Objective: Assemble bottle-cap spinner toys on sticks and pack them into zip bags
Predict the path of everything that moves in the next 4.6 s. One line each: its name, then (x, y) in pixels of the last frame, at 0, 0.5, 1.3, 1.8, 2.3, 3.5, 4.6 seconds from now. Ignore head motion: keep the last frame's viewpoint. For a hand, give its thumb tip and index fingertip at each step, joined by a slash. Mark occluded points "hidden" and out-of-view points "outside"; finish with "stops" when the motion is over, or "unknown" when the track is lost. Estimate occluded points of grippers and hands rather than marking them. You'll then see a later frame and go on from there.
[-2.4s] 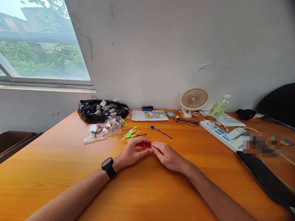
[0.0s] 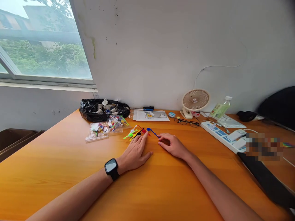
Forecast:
blue plastic stick: (155, 134) (156, 132) (157, 138) (161, 131) (161, 132) (153, 131) (153, 142)
blue bottle cap: (148, 130) (147, 130) (147, 130) (147, 130) (147, 130) (147, 130) (149, 147)
left hand: (152, 153)/(150, 132) (152, 153)/(153, 141) (152, 153)/(153, 140) (152, 153)/(153, 141) (152, 153)/(153, 141) (152, 153)/(153, 141) (154, 151)/(150, 148)
right hand: (160, 142)/(158, 142) (160, 140)/(154, 135) (160, 138)/(158, 137) (164, 133)/(158, 132) (161, 133)/(160, 132) (159, 138)/(151, 135) (160, 142)/(158, 140)

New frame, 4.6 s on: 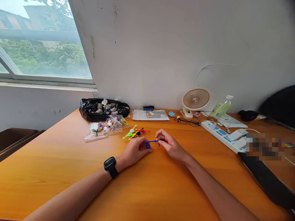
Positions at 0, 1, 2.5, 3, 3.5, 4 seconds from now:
blue bottle cap: (148, 146) (149, 144) (150, 142) (148, 138) (151, 142) (151, 145)
left hand: (153, 151)/(149, 148) (152, 147)/(154, 144) (150, 145)/(149, 141) (148, 140)/(147, 136) (152, 147)/(151, 142) (143, 139)/(143, 130)
right hand: (159, 141)/(157, 140) (155, 146)/(153, 146) (160, 138)/(159, 127) (160, 135)/(159, 143) (152, 142)/(151, 142) (152, 145)/(149, 144)

